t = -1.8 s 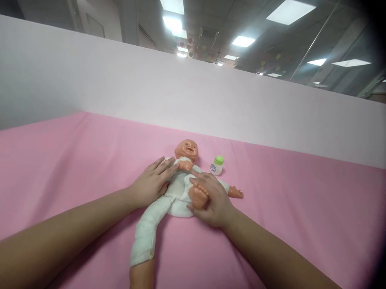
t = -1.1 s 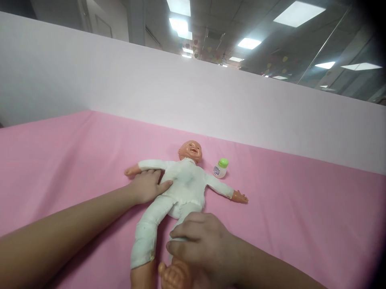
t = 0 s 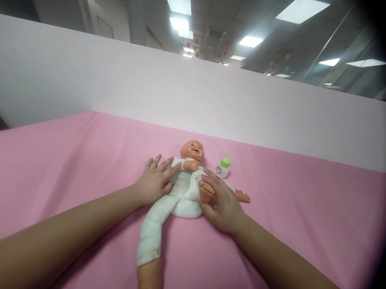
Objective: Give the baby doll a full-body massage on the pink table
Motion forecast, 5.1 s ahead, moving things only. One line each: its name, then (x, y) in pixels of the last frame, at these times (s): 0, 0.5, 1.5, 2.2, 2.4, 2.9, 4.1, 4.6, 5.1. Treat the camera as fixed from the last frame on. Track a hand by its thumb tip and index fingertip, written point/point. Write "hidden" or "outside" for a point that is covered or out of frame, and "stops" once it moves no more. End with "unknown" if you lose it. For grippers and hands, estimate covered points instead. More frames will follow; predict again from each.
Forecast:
left hand: (171, 183)/(180, 165) (174, 180)/(170, 171) (173, 182)/(181, 165) (173, 180)/(169, 162) (174, 179)/(168, 173) (175, 179)/(168, 165) (174, 179)/(169, 170) (174, 179)/(166, 173) (173, 179)/(167, 166)
right hand: (203, 199)/(201, 178) (193, 263)/(198, 245) (193, 216)/(193, 200) (195, 225)/(193, 209) (188, 246)/(190, 246) (185, 261)/(191, 260) (195, 224)/(189, 210) (192, 269)/(199, 256) (190, 261)/(192, 252)

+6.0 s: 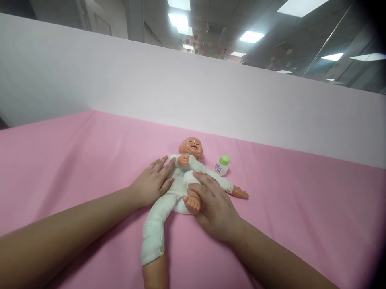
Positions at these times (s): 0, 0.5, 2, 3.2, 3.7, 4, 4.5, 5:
left hand: (172, 179)/(174, 160) (172, 178)/(168, 171) (174, 181)/(179, 164) (172, 178)/(165, 164) (172, 179)/(174, 158) (172, 181)/(178, 164) (172, 180)/(177, 163) (173, 181)/(180, 164)
right hand: (191, 202)/(189, 190) (194, 232)/(193, 220) (198, 202)/(193, 186) (183, 265)/(191, 251) (196, 219)/(192, 202) (200, 204)/(194, 188) (198, 205)/(193, 188) (194, 210)/(191, 195)

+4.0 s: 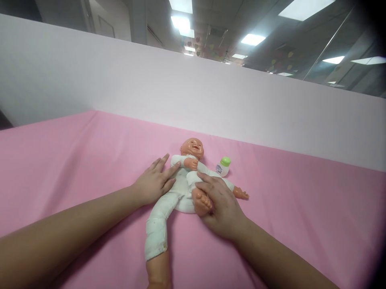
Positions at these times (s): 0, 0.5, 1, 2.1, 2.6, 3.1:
left hand: (174, 180)/(180, 163) (174, 179)/(179, 162) (175, 180)/(181, 164) (175, 181)/(181, 165) (175, 177)/(171, 159) (175, 178)/(175, 166)
right hand: (201, 203)/(195, 187) (199, 203)/(195, 187) (196, 208)/(193, 193) (199, 203)/(198, 189) (189, 253)/(183, 242) (196, 233)/(174, 213)

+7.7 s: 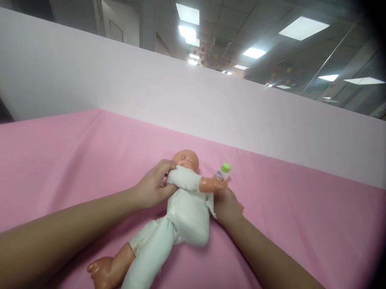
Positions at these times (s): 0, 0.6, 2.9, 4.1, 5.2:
baby doll in white suit: (186, 210) (186, 206) (187, 190) (188, 187) (186, 195)
left hand: (176, 184)/(179, 172) (175, 167)/(172, 169) unknown
right hand: (209, 188)/(206, 183) (215, 189)/(209, 184) (193, 209)/(202, 177) (198, 206)/(209, 173) (194, 202)/(197, 208)

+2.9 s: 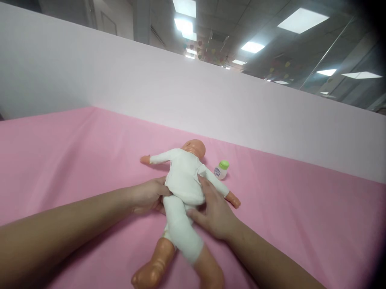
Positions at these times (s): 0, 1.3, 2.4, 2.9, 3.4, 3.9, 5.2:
baby doll in white suit: (184, 189) (185, 186) (183, 194) (183, 199) (183, 201) (183, 202) (182, 208)
right hand: (190, 208)/(200, 175) (195, 205)/(206, 171) (191, 201)/(194, 207) (190, 205)/(192, 206) (190, 203)/(190, 196) (190, 202)/(187, 192) (193, 202)/(190, 184)

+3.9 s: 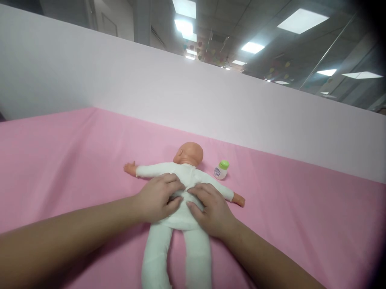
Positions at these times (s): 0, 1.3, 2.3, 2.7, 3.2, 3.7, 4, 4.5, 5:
baby doll in white suit: (183, 202) (182, 209) stops
left hand: (180, 198)/(185, 193) (180, 199)/(188, 181) (182, 198)/(187, 174) (182, 198)/(183, 172) (182, 197)/(182, 183) (182, 197)/(181, 183) (182, 197)/(180, 180) (182, 197)/(182, 183) (182, 195)/(179, 183)
right hand: (190, 203)/(187, 192) (193, 202)/(190, 185) (189, 205)/(188, 181) (189, 205)/(191, 178) (190, 205)/(191, 179) (190, 205)/(191, 179) (190, 207)/(191, 180) (191, 204)/(192, 177) (192, 203)/(192, 175)

